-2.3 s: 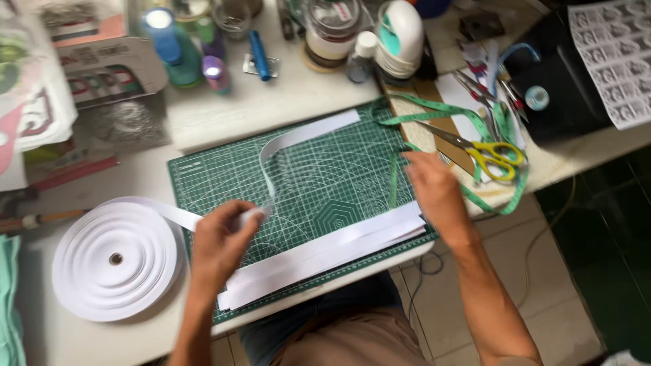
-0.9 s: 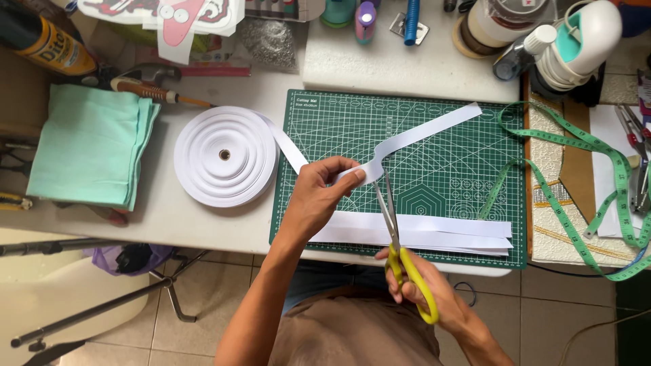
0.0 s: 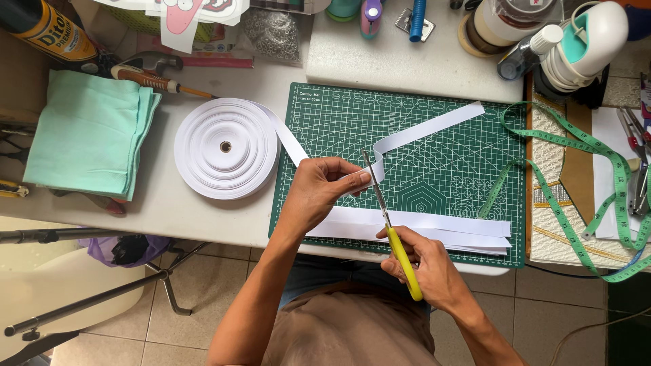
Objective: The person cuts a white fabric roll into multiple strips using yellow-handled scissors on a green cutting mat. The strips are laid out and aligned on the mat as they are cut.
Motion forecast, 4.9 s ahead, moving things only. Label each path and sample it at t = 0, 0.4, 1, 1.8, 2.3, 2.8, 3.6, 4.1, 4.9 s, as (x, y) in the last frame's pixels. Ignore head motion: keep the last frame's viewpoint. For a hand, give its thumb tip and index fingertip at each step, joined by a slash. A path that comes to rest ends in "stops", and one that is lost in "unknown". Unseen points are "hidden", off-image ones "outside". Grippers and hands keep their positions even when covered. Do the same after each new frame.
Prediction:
yellow-handled scissors: (393, 236) (393, 236) (395, 237) (590, 203) hidden hidden (584, 204) stops
white fabric strip: (422, 130) (422, 130) (419, 131) (396, 141) (396, 141) (396, 141) (398, 170) (355, 196) (378, 193)
left hand: (365, 176)/(367, 175) (365, 176)/(367, 179) (364, 176)/(366, 180) (314, 140)/(319, 142) (307, 140)/(314, 140) (325, 126)/(332, 125) (327, 136)/(333, 136) (341, 128)/(346, 127) (389, 153)/(388, 130)
right hand: (377, 264)/(378, 241) (378, 259)/(379, 247) (383, 261)/(383, 250) (605, 231)/(617, 195) unknown

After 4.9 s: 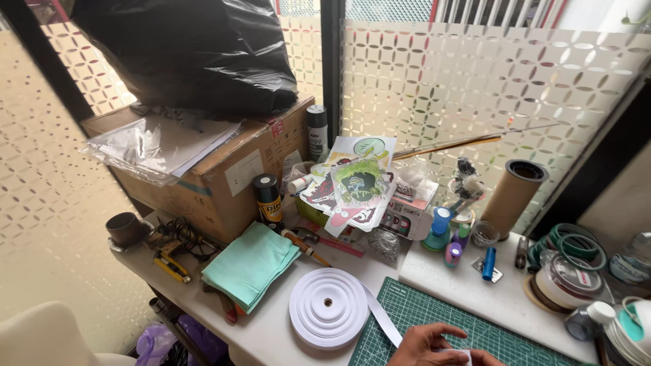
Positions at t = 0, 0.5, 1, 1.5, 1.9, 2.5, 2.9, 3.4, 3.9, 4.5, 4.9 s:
white fabric strip: hidden hidden (460, 338) (466, 324) (466, 321) (470, 319) (468, 319) (467, 318) (465, 318) (468, 319) (474, 325)
left hand: (463, 356)/(463, 337) (439, 336)/(453, 333) (396, 304)/(385, 301) (395, 290)/(387, 288) (396, 288)/(389, 287) (403, 285)/(396, 284) (399, 286)/(393, 281) (394, 280)/(388, 275) (394, 281)/(387, 276) (398, 279)/(390, 274) (404, 290)/(391, 283)
right hand: (442, 328)/(444, 325) (488, 356)/(482, 354) outside (547, 361)/(565, 350) outside/(544, 357) outside/(550, 352) outside/(547, 354) outside/(550, 358) outside/(549, 359) outside/(542, 363) (515, 353)/(540, 338)

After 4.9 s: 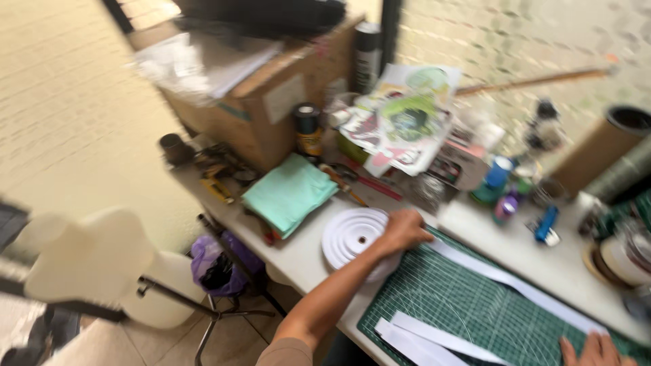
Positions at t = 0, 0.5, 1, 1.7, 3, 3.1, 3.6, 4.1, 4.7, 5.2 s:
white fabric strip: (514, 284) hidden hidden hidden (515, 310) (512, 310) (513, 312) (515, 307) (505, 304) (505, 305)
left hand: (441, 239)/(428, 230) (470, 282)/(459, 268) (467, 269)/(465, 267) (465, 311)/(466, 296) (454, 311)/(447, 298) (445, 307)/(440, 294) (454, 302)/(451, 298) (452, 290)/(449, 291) (450, 282)/(448, 281) (449, 299)/(449, 296)

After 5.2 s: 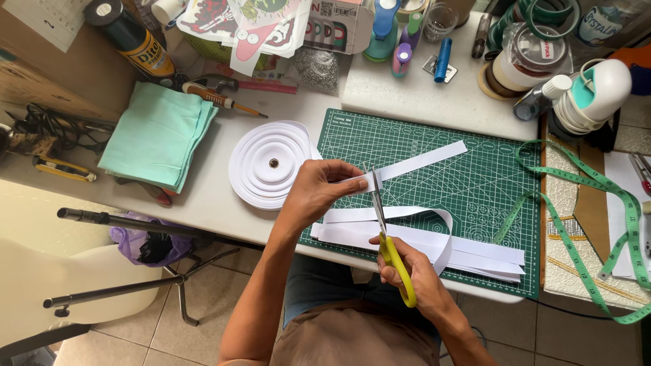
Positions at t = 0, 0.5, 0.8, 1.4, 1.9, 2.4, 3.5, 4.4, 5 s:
yellow-handled scissors: (388, 244) (386, 240) (387, 239) (388, 241) (422, 251) (546, 205) (563, 208) stops
white fabric strip: (409, 210) (409, 210) (409, 210) (409, 210) (409, 210) (409, 210) (409, 210) (395, 219) (417, 244)
white fabric strip: (417, 163) (418, 161) (417, 161) (416, 162) (403, 166) (403, 166) (409, 187) (417, 215) (421, 234)
left hand: (364, 183)/(365, 178) (365, 184)/(365, 180) (366, 185)/(366, 180) (364, 184)/(364, 181) (349, 167)/(351, 163) (375, 123)/(375, 121) (347, 195)/(353, 185) (372, 215)/(369, 208) (360, 231)/(363, 223)
right hand: (383, 266)/(369, 244) (374, 262)/(369, 241) (374, 262)/(372, 244) (375, 265)/(374, 249) (411, 259)/(412, 240) (562, 227)/(568, 217) (456, 198)/(459, 192) (451, 226)/(460, 221) (490, 270)/(478, 249)

